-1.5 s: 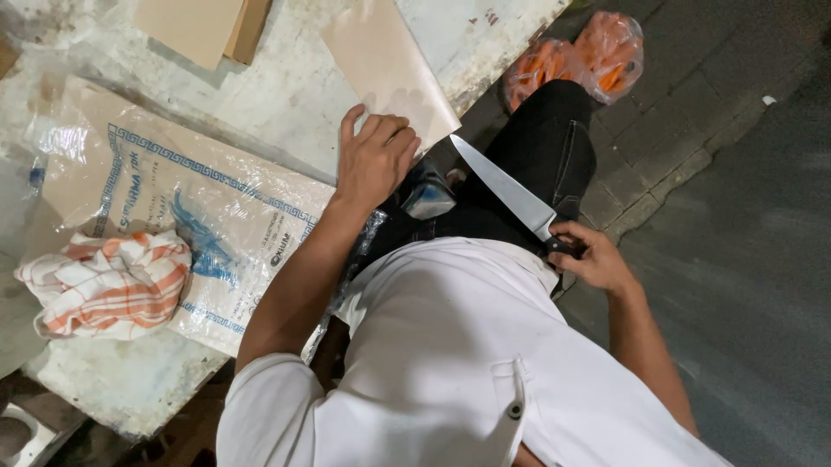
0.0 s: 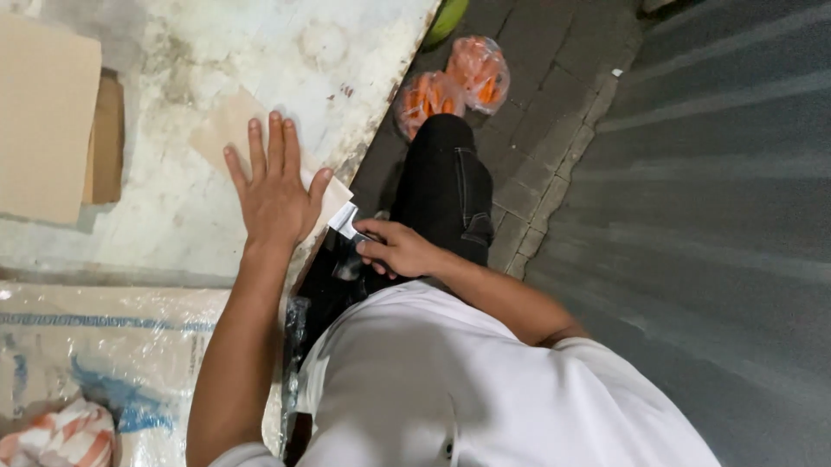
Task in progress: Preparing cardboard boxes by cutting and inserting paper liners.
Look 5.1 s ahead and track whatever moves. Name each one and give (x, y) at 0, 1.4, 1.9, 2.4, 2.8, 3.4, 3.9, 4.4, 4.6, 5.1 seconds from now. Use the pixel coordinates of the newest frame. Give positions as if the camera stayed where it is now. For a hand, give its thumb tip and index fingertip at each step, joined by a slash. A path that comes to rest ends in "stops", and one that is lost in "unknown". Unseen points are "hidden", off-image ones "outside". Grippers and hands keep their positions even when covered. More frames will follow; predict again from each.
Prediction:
chef's knife with black handle: (343, 221) (360, 199) (335, 176) (342, 162) (395, 107) (300, 14) (307, 20) stops
brown cardboard food box: (104, 140) (104, 140) (104, 140) (104, 140) (104, 140) (104, 140) (104, 140) (104, 140) (104, 140) (43, 129)
glossy brown paper liner: (44, 119) (44, 119) (44, 119) (44, 119) (44, 119) (44, 119) outside (61, 114) (87, 102) (270, 157)
glossy brown paper liner: (266, 162) (296, 163) (299, 178) (301, 188) (289, 172) (253, 172) (240, 191) stops
matte brown paper liner: hidden hidden hidden hidden (265, 265) (260, 226) (236, 284) stops
left hand: (332, 166)/(289, 124) (339, 174)/(300, 122) (305, 142)/(264, 96) (310, 147)/(274, 99) (304, 148)/(262, 101) (298, 214)/(281, 185) (98, 191)/outside (99, 185)/(71, 178) (142, 181)/(131, 176) (163, 180)/(43, 133)
right hand: (362, 248)/(349, 235) (377, 235)/(365, 219) (351, 221)/(350, 224) (362, 209)/(363, 200) (411, 180)/(413, 161) (348, 75)/(339, 39) (314, 203)/(298, 183) (357, 220)/(351, 202) (356, 212)/(348, 193) (368, 204)/(362, 188)

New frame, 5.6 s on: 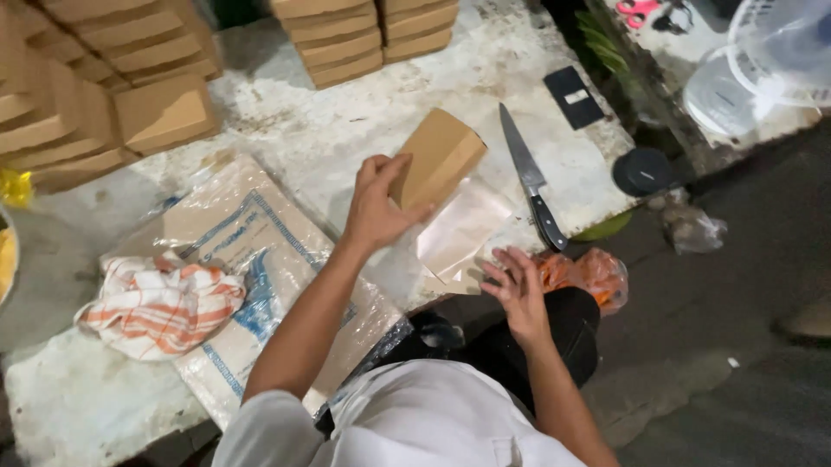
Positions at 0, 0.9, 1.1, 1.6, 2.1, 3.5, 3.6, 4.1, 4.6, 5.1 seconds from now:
brown cardboard food box: (435, 162) (495, 243) (506, 222) (376, 161) (385, 163) (413, 159) (413, 159) (413, 159) (414, 162) (399, 171)
glossy brown paper liner: (465, 230) (465, 230) (465, 230) (465, 230) (472, 212) (415, 192) (408, 193) (410, 197) (411, 194) (404, 208)
left hand: (430, 220)/(411, 163) (407, 193)/(435, 195) (454, 234)/(449, 213) (341, 175)/(338, 167) (357, 179)/(350, 164) (377, 190)/(359, 170) (385, 199)/(375, 182) (404, 228)/(382, 218) (394, 203)/(377, 171) (356, 177)/(332, 152)
right hand: (505, 289)/(513, 251) (508, 306)/(530, 268) (501, 293)/(547, 247) (455, 276)/(479, 238) (464, 246)/(469, 236) (446, 210)/(449, 199) (436, 215)/(443, 205) (418, 227)/(446, 216) (421, 230)/(436, 200) (435, 232)/(444, 220)

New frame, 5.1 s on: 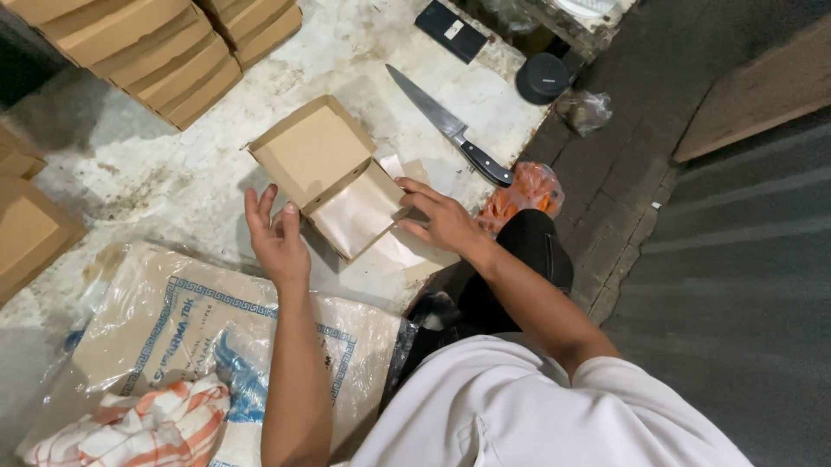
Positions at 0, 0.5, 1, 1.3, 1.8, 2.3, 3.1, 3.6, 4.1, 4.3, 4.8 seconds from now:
brown cardboard food box: (331, 179) (365, 195) (373, 196) (371, 198) (372, 200) (386, 124) outside outside stops
brown cardboard food box: hidden hidden hidden hidden hidden hidden hidden hidden outside (148, 36) (361, 180)
left hand: (289, 208)/(247, 193) (320, 227)/(314, 194) (331, 239)/(347, 218) (362, 246)/(349, 224) (368, 252)/(350, 217) (352, 236)/(306, 188) (359, 223)/(325, 199) (355, 227)/(324, 194) (357, 227)/(326, 192) (341, 223)/(299, 190) (369, 230)/(336, 179)
right hand: (399, 223)/(402, 207) (408, 206)/(410, 175) (414, 199)/(422, 160) (421, 206)/(430, 169) (409, 202)/(414, 177) (432, 154)/(440, 147) (25, 214)/(44, 206) (82, 68)/outside outside (217, 89)/(189, 45) (381, 210)/(375, 182)

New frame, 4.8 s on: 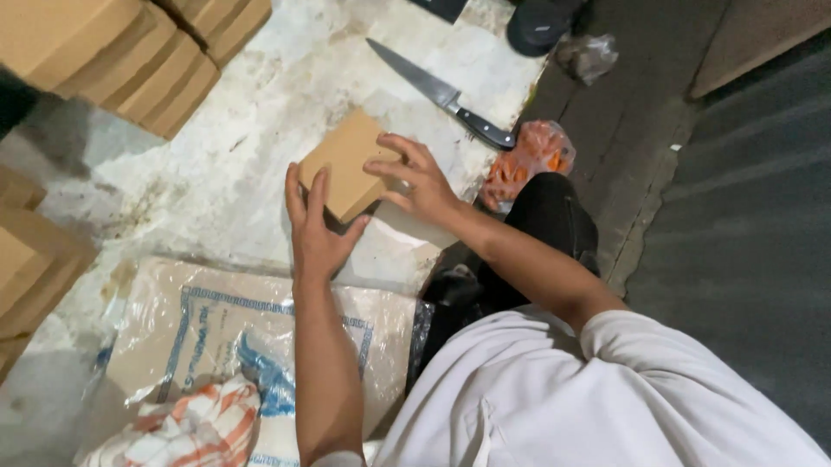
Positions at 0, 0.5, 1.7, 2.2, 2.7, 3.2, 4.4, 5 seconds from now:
brown cardboard food box: (351, 165) (312, 203) (271, 201) (303, 196) (265, 220) stops
glossy brown paper liner: (405, 228) (405, 228) (392, 169) (478, 96) (347, 218) (345, 219) (347, 225) (342, 229)
left hand: (366, 215)/(323, 167) (242, 223)/(270, 218) (229, 221)/(215, 216) (271, 199)/(237, 189) (265, 237)/(255, 196) (294, 237)/(264, 209) (340, 234)/(327, 253) (263, 215)/(229, 209)
right hand: (376, 192)/(364, 165) (385, 225)/(384, 174) (423, 193)/(422, 184) (506, 121)/(501, 101) (367, 192)/(361, 196) (368, 185)/(343, 175) (368, 219)/(386, 196) (388, 241)/(380, 201)

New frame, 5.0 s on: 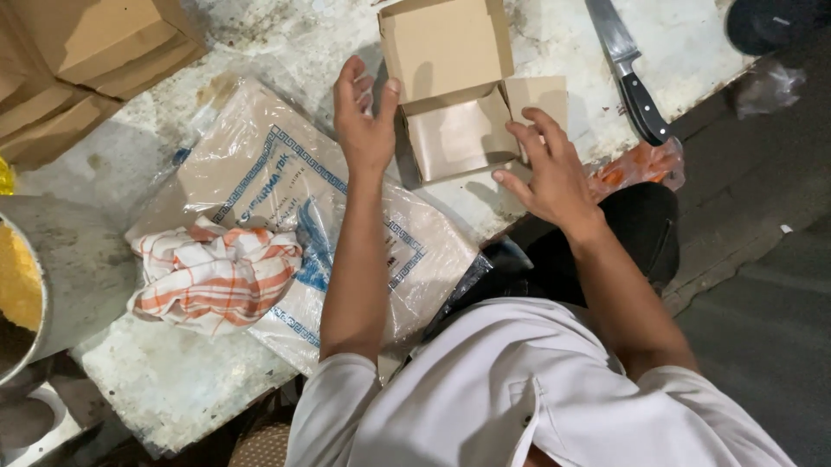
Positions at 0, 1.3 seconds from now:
brown cardboard food box: (452, 88) (445, 112)
left hand: (391, 83)/(357, 60) (454, 150)/(448, 121)
right hand: (496, 172)/(511, 126) (530, 126)/(552, 90)

